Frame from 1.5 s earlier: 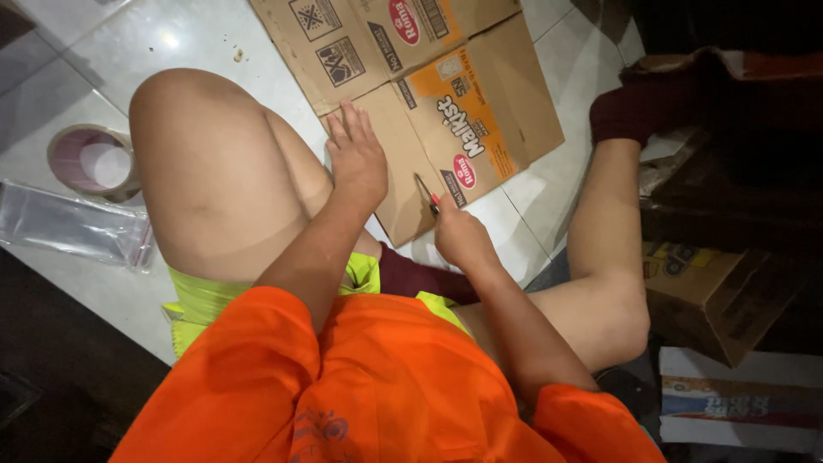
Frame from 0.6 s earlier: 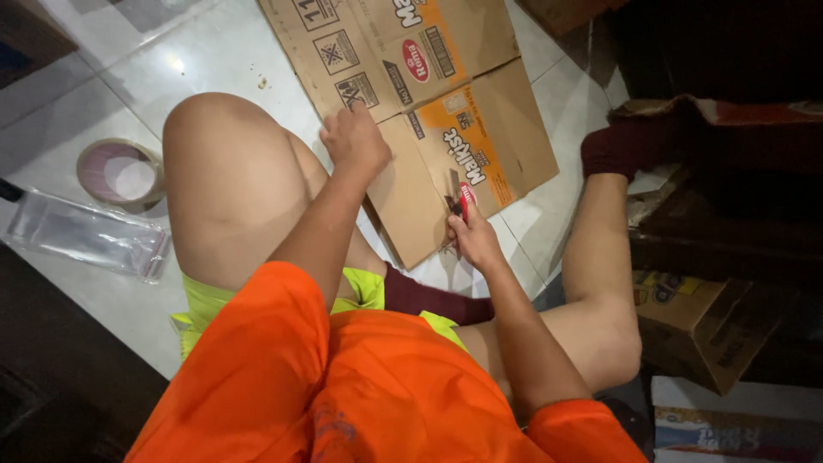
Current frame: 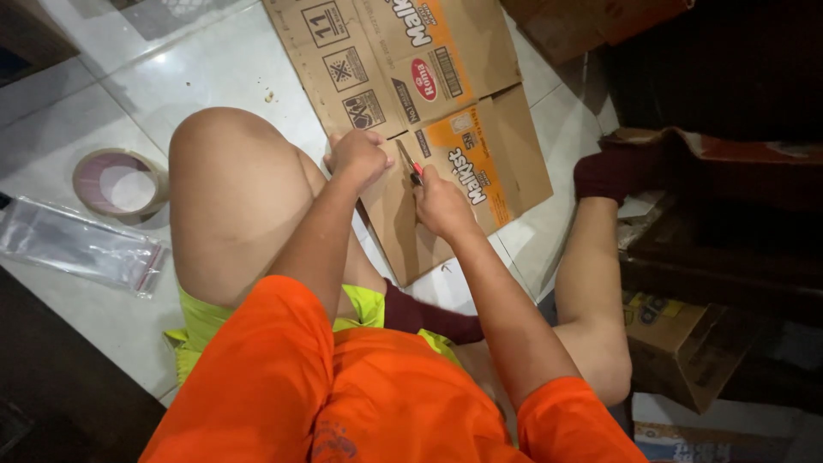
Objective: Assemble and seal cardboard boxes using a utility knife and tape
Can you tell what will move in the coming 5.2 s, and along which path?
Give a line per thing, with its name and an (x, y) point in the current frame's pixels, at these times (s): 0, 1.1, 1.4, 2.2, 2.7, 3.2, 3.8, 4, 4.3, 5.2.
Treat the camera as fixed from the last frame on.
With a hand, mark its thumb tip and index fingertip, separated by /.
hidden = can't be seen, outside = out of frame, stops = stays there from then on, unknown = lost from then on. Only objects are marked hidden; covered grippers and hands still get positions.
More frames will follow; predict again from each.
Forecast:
Roma Malkist cardboard box: (431, 122) (431, 122) (431, 122) (431, 122) (436, 112) (521, 57) (439, 113) (419, 111) (409, 122) (409, 122)
red utility knife: (415, 171) (450, 263) (455, 272) (473, 273) (476, 238) (508, 254) (539, 252) (468, 233) (440, 195) (393, 171)
cut-off cardboard flap: hidden (401, 204) (410, 205) outside outside hidden hidden hidden hidden hidden
left hand: (388, 160)/(381, 142) (390, 147)/(387, 140) (411, 157)/(408, 148) unknown
right hand: (417, 188)/(425, 185) (454, 281)/(459, 280) (460, 293)/(464, 284) (471, 286)/(478, 287) (467, 250)/(464, 243) (501, 246)/(498, 244) (541, 234)/(533, 237) (462, 225)/(462, 221) (430, 211)/(435, 208) (400, 188)/(406, 187)

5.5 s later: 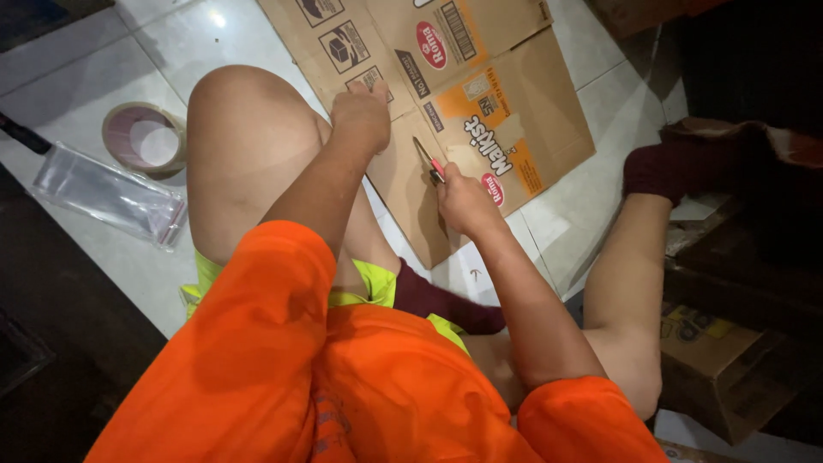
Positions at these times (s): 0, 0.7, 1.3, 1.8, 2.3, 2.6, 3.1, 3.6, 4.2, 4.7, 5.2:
red utility knife: (436, 170) (471, 233) (507, 273) (466, 178) (446, 163) (442, 158) (445, 159) (439, 151) (484, 260) (497, 281) (537, 253)
cut-off cardboard flap: hidden hidden hidden hidden hidden hidden hidden hidden (432, 199) (437, 158) outside
left hand: (378, 149)/(378, 101) (380, 150)/(379, 96) (384, 147)/(383, 115) (408, 157)/(405, 139) (404, 160)/(412, 138) (402, 164)/(415, 139) (403, 161)/(417, 141) (417, 151)/(418, 130) (414, 144)/(412, 134) (391, 100)/(394, 87) outside
right hand: (441, 184)/(449, 188) (474, 248)/(483, 247) (510, 281)/(517, 286) (458, 190)/(464, 190) (444, 181)/(459, 183) (445, 178)/(457, 180) (447, 178)/(459, 180) (441, 170)/(455, 170) (487, 275)/(498, 274) (501, 304)/(510, 302) (528, 264)/(527, 269)

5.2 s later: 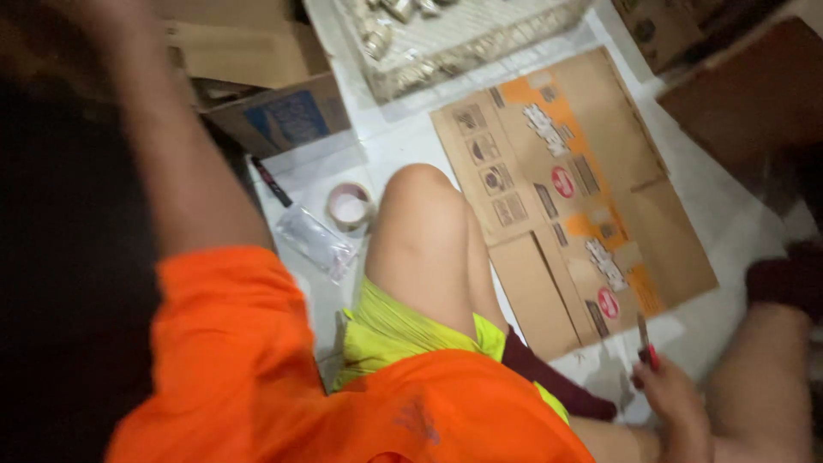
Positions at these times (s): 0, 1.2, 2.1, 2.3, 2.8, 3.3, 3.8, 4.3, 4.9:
Roma Malkist cardboard box: (572, 212) (646, 167) (688, 316) (697, 280) (634, 276) (637, 286) (669, 243) (695, 227) (633, 235)
red utility knife: (648, 352) (747, 386) stops
left hand: outside (602, 88)/(594, 110) (698, 194)/(744, 138) (694, 166)/(746, 109) (681, 123)/(694, 116) (625, 144)/(651, 128) (642, 154)/(653, 119) (565, 95)/(593, 119) (614, 104)/(616, 77)
right hand: (637, 365)/(637, 372) (654, 322)/(668, 314) (794, 383)/outside (782, 378)/outside (682, 369)/(764, 342) (699, 454)/(712, 379) (773, 319)/(820, 328) (779, 330)/(808, 328) (711, 335)/(720, 325)

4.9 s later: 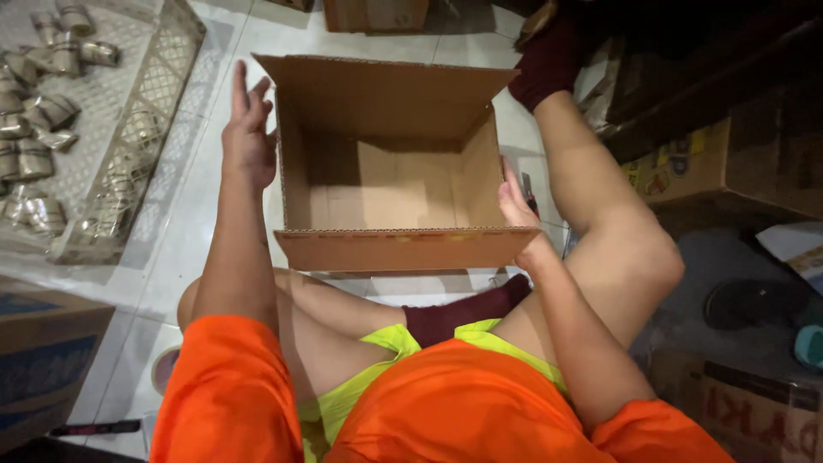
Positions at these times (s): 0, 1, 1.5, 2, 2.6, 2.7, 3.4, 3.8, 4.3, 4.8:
Roma Malkist cardboard box: (392, 167) (388, 200) (406, 198) (390, 192) (402, 181) (403, 182) (424, 180) (422, 176) (419, 179) (415, 184)
left hand: (263, 97)/(245, 72) (288, 108)/(288, 85) (320, 152)/(333, 133) (316, 158)/(293, 126) (415, 155)/(377, 110) (415, 154)/(377, 109) (410, 155)/(356, 115) (405, 150)/(354, 114) (405, 149)/(350, 116) (284, 175)/(263, 153)
right hand: (500, 184)/(505, 164) (545, 302)/(489, 277) (479, 248)/(487, 241) (474, 200)/(482, 157) (471, 183)/(471, 151) (471, 183)/(470, 151) (484, 191)/(492, 158) (471, 191)/(471, 156) (462, 188)/(475, 156) (432, 193)/(427, 170)

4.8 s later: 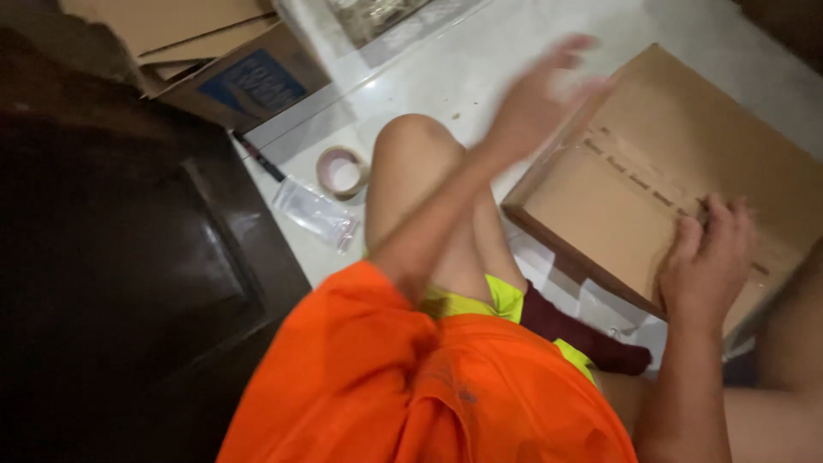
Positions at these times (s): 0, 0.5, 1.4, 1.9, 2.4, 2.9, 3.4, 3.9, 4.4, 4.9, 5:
roll of clear packing tape: (341, 171) (332, 157) (744, 213) (748, 216) (766, 219) (782, 225) (753, 237) (747, 242) (745, 231) (745, 226) (743, 225)
left hand: (589, 91)/(584, 54) (344, 180)/(331, 123) (733, 257)/(762, 188) (762, 211)/(745, 206) (756, 209)/(750, 206) (788, 227)/(788, 217) (762, 187)/(731, 153) (542, 109)/(492, 96) (547, 93)/(506, 82) stops
right hand: (685, 222)/(706, 198) (692, 218)/(712, 196) (680, 234)/(728, 231) (677, 231)/(736, 230) (701, 222)/(755, 238) (698, 236)/(756, 240) (739, 253)/(788, 251) (773, 255)/(799, 245) (758, 244)/(784, 225) (759, 236)/(790, 214) (758, 236)/(787, 213)

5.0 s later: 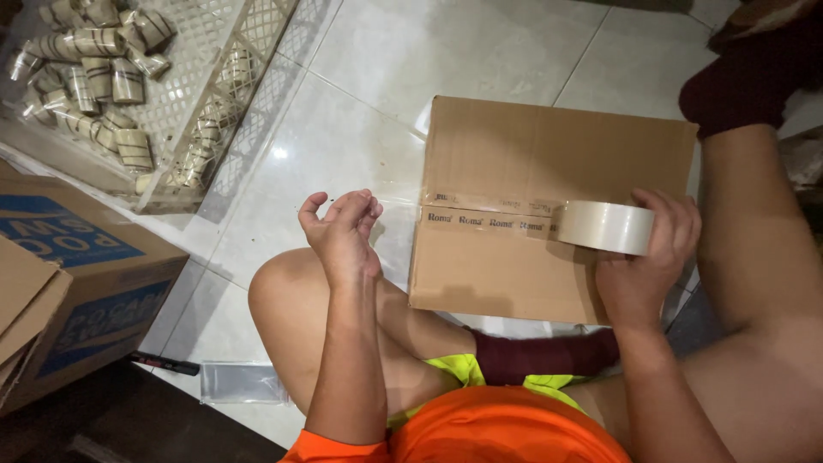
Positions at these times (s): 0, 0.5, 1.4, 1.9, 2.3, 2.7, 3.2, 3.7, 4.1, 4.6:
Roma Malkist cardboard box: (550, 212) (550, 212) (550, 212) (557, 215) (532, 228) (542, 231) (551, 236) stops
roll of clear packing tape: (604, 228) (599, 228) (595, 228) (586, 219) (572, 231) (725, 250) (710, 256) (701, 250) (700, 252) (661, 207)
left hand: (364, 195)/(323, 198) (362, 196)/(324, 201) (411, 213)/(374, 205) (519, 153)/(477, 91) (613, 144)/(593, 126) (605, 155)/(592, 128) (588, 185)/(593, 131) (581, 183)/(591, 128) (583, 184)/(590, 128) (669, 321)/(652, 227)
right hand: (624, 228)/(635, 198) (613, 228)/(632, 196) (603, 228)/(636, 197) (602, 226)/(639, 195) (594, 238)/(622, 202) (728, 271)/(727, 230) (684, 248)/(704, 252) (675, 241)/(694, 246) (671, 243)/(691, 247) (643, 226)/(654, 203)

